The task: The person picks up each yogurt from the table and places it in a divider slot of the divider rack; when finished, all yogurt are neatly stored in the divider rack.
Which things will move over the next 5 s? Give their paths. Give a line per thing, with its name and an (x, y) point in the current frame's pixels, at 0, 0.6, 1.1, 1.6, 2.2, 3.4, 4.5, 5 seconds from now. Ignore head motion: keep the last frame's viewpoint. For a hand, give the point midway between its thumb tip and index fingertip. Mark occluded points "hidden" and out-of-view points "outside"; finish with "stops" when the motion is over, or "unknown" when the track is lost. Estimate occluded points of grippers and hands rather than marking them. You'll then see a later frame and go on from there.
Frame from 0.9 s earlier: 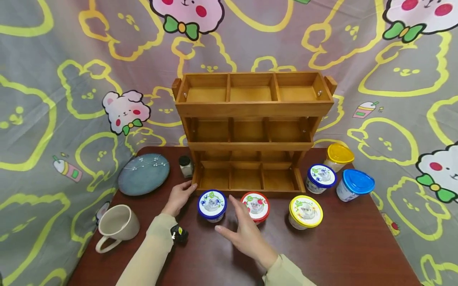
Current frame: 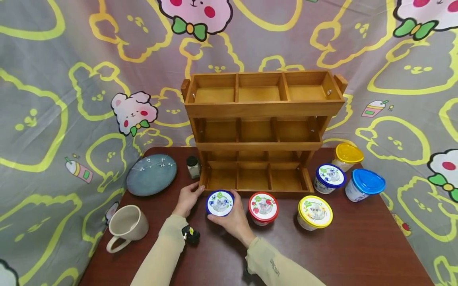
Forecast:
blueberry yogurt cup with dark blue rim: (220, 205) (220, 206) (219, 214) (231, 222) (238, 219) (230, 172) (218, 172) (220, 173)
right hand: (220, 204) (220, 206) (220, 213) (231, 221) (238, 218) (230, 168) (217, 170) (220, 172)

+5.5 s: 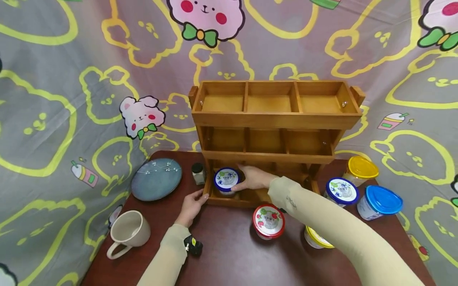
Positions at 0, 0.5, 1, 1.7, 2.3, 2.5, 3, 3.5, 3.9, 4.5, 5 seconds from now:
strawberry yogurt cup with red rim: (268, 222) (268, 222) (270, 222) (270, 221) (268, 220) (268, 220) (264, 219) (270, 189) (262, 180) stops
right hand: (234, 176) (267, 190) (277, 219) (274, 221) (269, 221) (269, 221) (265, 219) (271, 189) (264, 177) (261, 181) (264, 181)

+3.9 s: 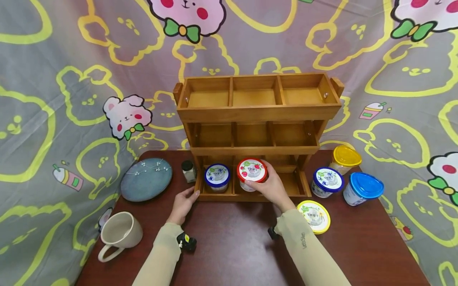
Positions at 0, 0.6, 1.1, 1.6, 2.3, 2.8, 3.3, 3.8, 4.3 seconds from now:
right hand: (253, 171) (250, 175) (254, 175) (256, 175) (299, 174) (327, 202) (318, 209) (313, 211) (312, 213)

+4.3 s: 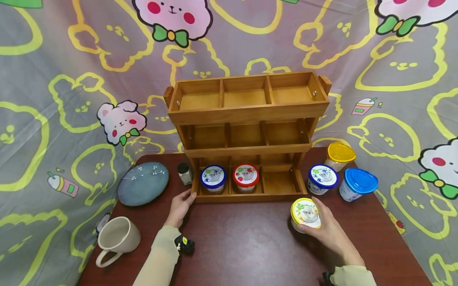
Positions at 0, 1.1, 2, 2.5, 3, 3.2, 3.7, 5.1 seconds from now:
yogurt cup with yellow-rimmed white lid: (306, 215) (309, 212) (294, 183) (282, 172) (280, 174) (280, 176) (280, 177) (279, 182)
right hand: (306, 211) (308, 208) (294, 179) (283, 168) (280, 171) (280, 173) (280, 173) (321, 170)

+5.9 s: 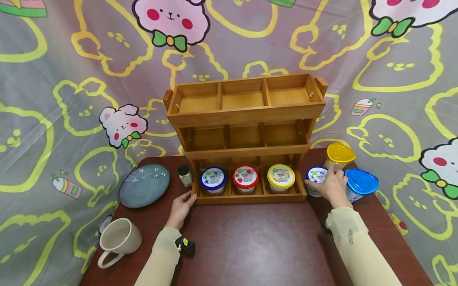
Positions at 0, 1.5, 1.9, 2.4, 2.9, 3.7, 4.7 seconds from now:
blueberry yogurt cup with dark blue rim: (316, 180) (342, 167) (334, 125) (240, 76) (195, 81) (200, 92) (199, 93)
right hand: (319, 173) (344, 165) (331, 124) (235, 77) (191, 76) (200, 89) (253, 77)

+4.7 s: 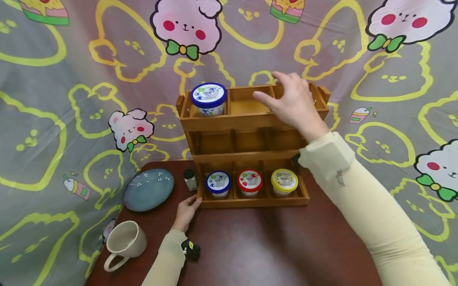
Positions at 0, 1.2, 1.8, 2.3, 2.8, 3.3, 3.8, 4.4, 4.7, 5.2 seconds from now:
yogurt cup with bright blue teardrop lid: (356, 187) (356, 187) (371, 180) (373, 180) (376, 182) (396, 191) (379, 198) (344, 179) (329, 150) (282, 81)
right hand: (264, 83) (374, 183) (368, 184) (365, 185) (366, 185) (381, 199) (355, 205) (339, 181) (330, 145) (288, 70)

